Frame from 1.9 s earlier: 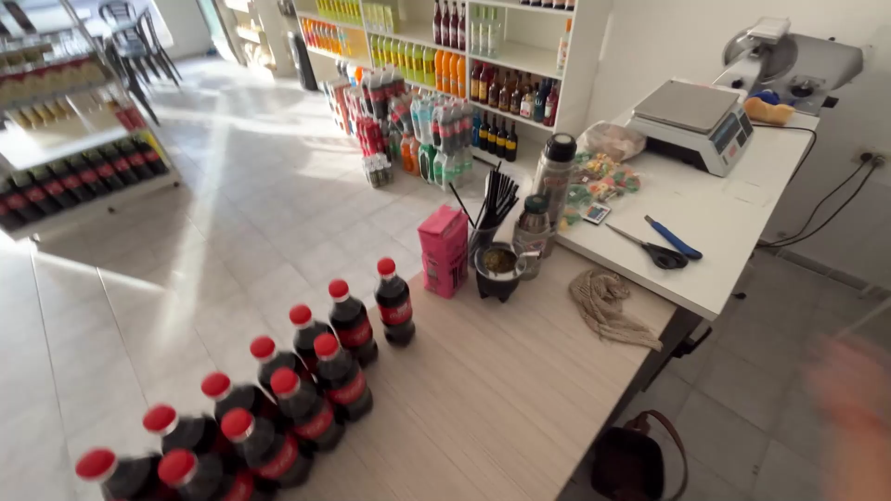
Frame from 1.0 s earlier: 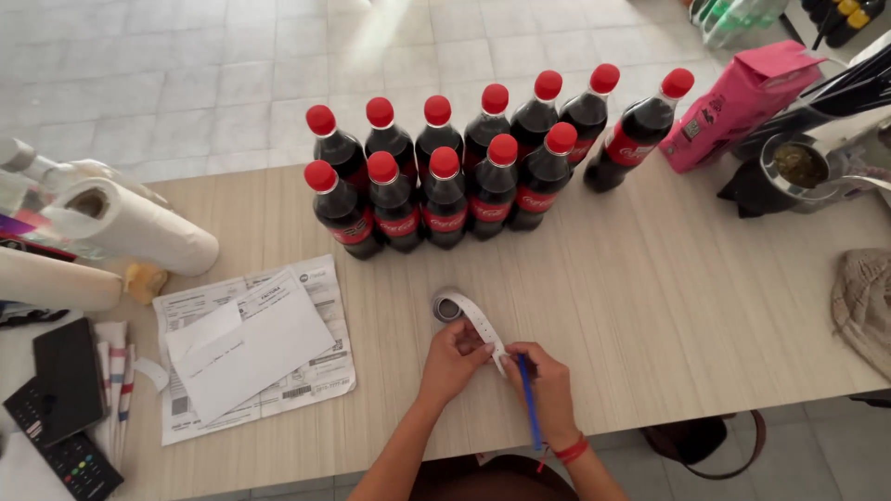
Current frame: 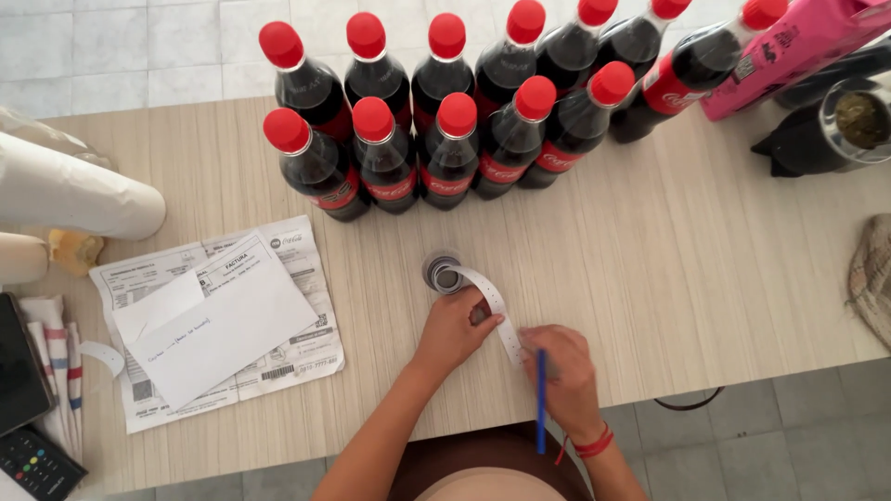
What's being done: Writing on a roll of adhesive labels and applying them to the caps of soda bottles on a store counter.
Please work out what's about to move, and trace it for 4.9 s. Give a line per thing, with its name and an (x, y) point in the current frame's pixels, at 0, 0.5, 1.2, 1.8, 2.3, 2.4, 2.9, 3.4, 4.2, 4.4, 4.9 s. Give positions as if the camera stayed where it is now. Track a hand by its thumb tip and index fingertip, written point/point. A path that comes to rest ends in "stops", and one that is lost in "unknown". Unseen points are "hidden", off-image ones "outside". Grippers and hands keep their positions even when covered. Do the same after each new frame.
blue pen: (540, 401) (579, 378) (549, 358) (548, 359) (548, 363) (551, 363) (549, 363) (548, 362) (551, 362) (553, 361) (519, 301)
right hand: (525, 350)/(522, 339) (532, 337)/(526, 319) (505, 331)/(510, 333) (505, 330)/(510, 333) (507, 331)/(512, 335) (507, 330)/(514, 335) (506, 330)/(513, 335) (507, 328)/(514, 335) (510, 325)/(518, 333) (512, 325)/(517, 333) (528, 325)/(533, 319)

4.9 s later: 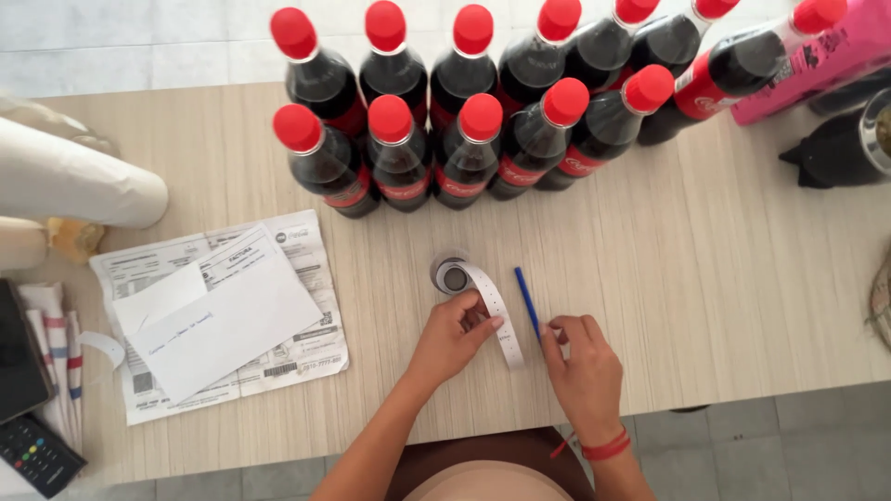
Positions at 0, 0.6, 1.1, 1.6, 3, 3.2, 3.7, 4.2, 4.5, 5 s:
blue pen: (529, 306) (510, 328) (510, 328) (510, 328) (510, 328) (510, 328) (510, 328) (510, 328) (510, 328) (512, 317)
roll of white adhesive labels: (457, 277) (460, 288) (461, 283) (476, 296) stops
red-capped Coca-Cola bottle: (600, 134) (600, 134) (600, 134) (608, 136) (707, 159) (701, 140) (704, 120) (710, 101) stops
red-capped Coca-Cola bottle: (664, 50) (664, 50) (664, 50) (664, 50) (664, 50) (664, 50) (664, 50) (664, 50) (648, 86) (651, 168)
red-capped Coca-Cola bottle: (725, 77) (725, 77) (725, 77) (725, 77) (725, 77) (725, 77) (710, 63) (710, 41) (701, 51) (701, 51)
left hand: (501, 319)/(498, 315) (504, 332)/(497, 335) (494, 317)/(473, 324) (661, 124)/(683, 88) (760, 105)/(813, 77) (765, 24)/outside (771, 0)/(795, 4) outside (703, 14)/outside (679, 119)/(695, 134)
right hand: (538, 333)/(543, 327) (518, 357)/(515, 350) (602, 309)/(605, 316) (612, 181)/(620, 184) (636, 191)/(688, 181) (658, 178)/(710, 165) (659, 160)/(713, 145) (661, 142)/(715, 124) (632, 198)/(670, 196) (510, 332)/(525, 330)

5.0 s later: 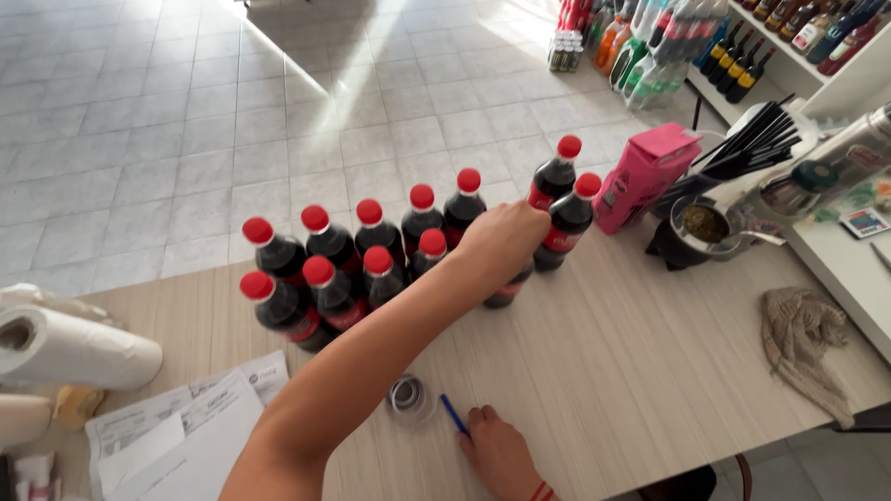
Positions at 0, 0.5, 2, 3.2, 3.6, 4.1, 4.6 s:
blue pen: (457, 417) (491, 460) (504, 489) stops
red-capped Coca-Cola bottle: (512, 274) (507, 323) (508, 312) stops
left hand: (509, 241)/(519, 248) (509, 334)/(495, 309) (456, 445)/(450, 442) (446, 431)/(438, 438) stops
right hand: (460, 435)/(475, 432) (490, 457)/(506, 467) (478, 478)/(495, 480) (458, 453)/(464, 458) stops

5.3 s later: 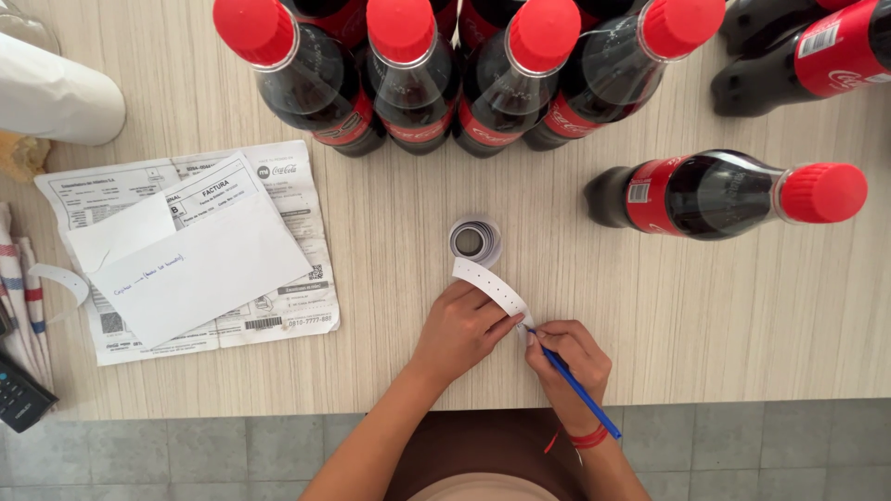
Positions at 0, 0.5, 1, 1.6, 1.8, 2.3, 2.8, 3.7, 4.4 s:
blue pen: (576, 385) (579, 386) (569, 302) (553, 297) stops
roll of white adhesive labels: (473, 244) (473, 244) (476, 243) (481, 251) (483, 256) (492, 263) (490, 262) (517, 308) (517, 308)
red-capped Coca-Cola bottle: (711, 195) (711, 195) (711, 195) (711, 195) (711, 195) (711, 195) (711, 195) (745, 224) (816, 265)
left hand: (521, 310)/(508, 313) (521, 311)/(506, 315) (520, 311)/(514, 305) (531, 332)/(514, 318) (538, 338)/(518, 324) (556, 342)/(532, 324) (552, 318)/(529, 321) (694, 267)/outside (740, 272)/outside
right hand: (531, 333)/(541, 349) (535, 331)/(544, 347) (557, 328)/(571, 320) (549, 359)/(547, 354) (564, 369)/(559, 372) (582, 377)/(586, 379) (676, 369)/(662, 378) (720, 250)/(727, 262) (683, 231)/(721, 215)

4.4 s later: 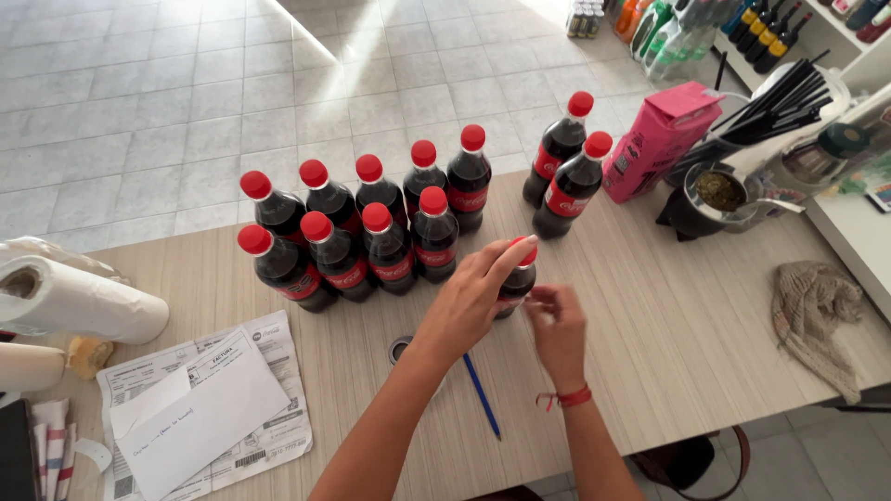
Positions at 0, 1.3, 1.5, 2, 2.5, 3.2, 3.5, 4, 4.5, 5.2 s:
blue pen: (482, 394) (482, 394) (482, 394) (483, 385) (559, 390) (538, 334) (537, 337) (782, 380) (528, 397) (486, 383)
red-capped Coca-Cola bottle: (514, 280) (585, 229) stops
red-capped Coca-Cola bottle: (468, 180) (468, 180) (468, 186) (492, 260) (504, 293) (503, 295) (501, 295) (496, 296) (496, 290) (497, 286)
beige knitted cloth: (814, 319) (814, 319) (814, 319) (814, 319) (814, 319) (814, 319) (814, 319) (815, 311) (608, 372) (573, 364)
left hand: (517, 304)/(532, 239) (504, 179)/(527, 136) (475, 168)/(492, 148) (495, 240)/(508, 244) (488, 295)/(512, 270) (503, 296)/(509, 268) (501, 297)/(508, 270) (499, 288)/(496, 263) (507, 293)/(492, 264) (506, 295)/(494, 264)
right hand: (517, 303)/(534, 288) (554, 269)/(591, 242) (549, 278)/(599, 253) (486, 410)/(503, 406) (520, 387)/(527, 373) (495, 315)/(519, 286) (503, 318)/(524, 290) (814, 367)/(822, 370) (522, 344)/(527, 346) (484, 330)/(489, 331)

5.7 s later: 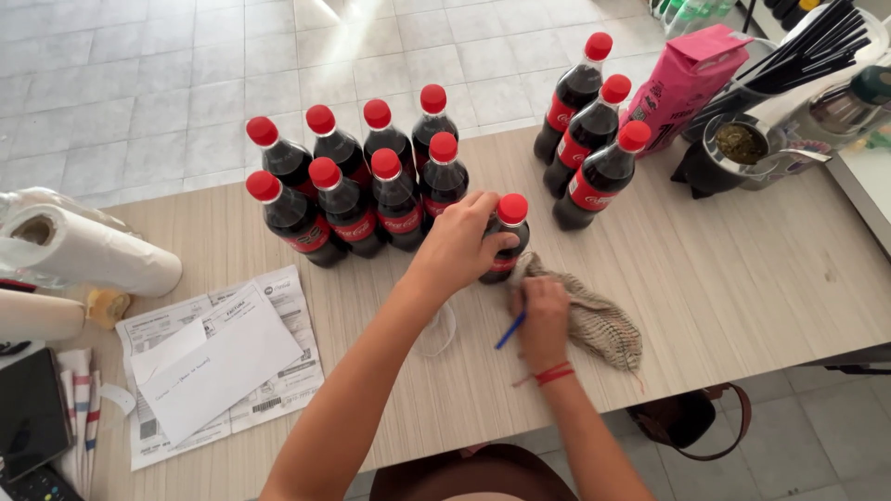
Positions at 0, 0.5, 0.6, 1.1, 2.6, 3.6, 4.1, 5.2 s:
blue pen: (511, 330) (762, 298) (781, 289) (533, 420) (498, 420) (501, 392) stops
roll of white adhesive labels: (439, 330) (410, 303) (417, 312) stops
beige knitted cloth: (588, 315) (793, 286) (804, 275) (746, 304) (746, 304) hidden hidden hidden
left hand: (515, 244)/(502, 216) (444, 325)/(440, 324) (409, 364)/(424, 348) (446, 366)/(446, 373) (462, 351)/(452, 344) (462, 348)/(446, 349) stops
right hand: (517, 293)/(523, 292) (782, 274)/(783, 263) (794, 259)/(802, 265) (512, 374)/(504, 365) (481, 382)/(479, 365) (464, 367)/(470, 372) stops

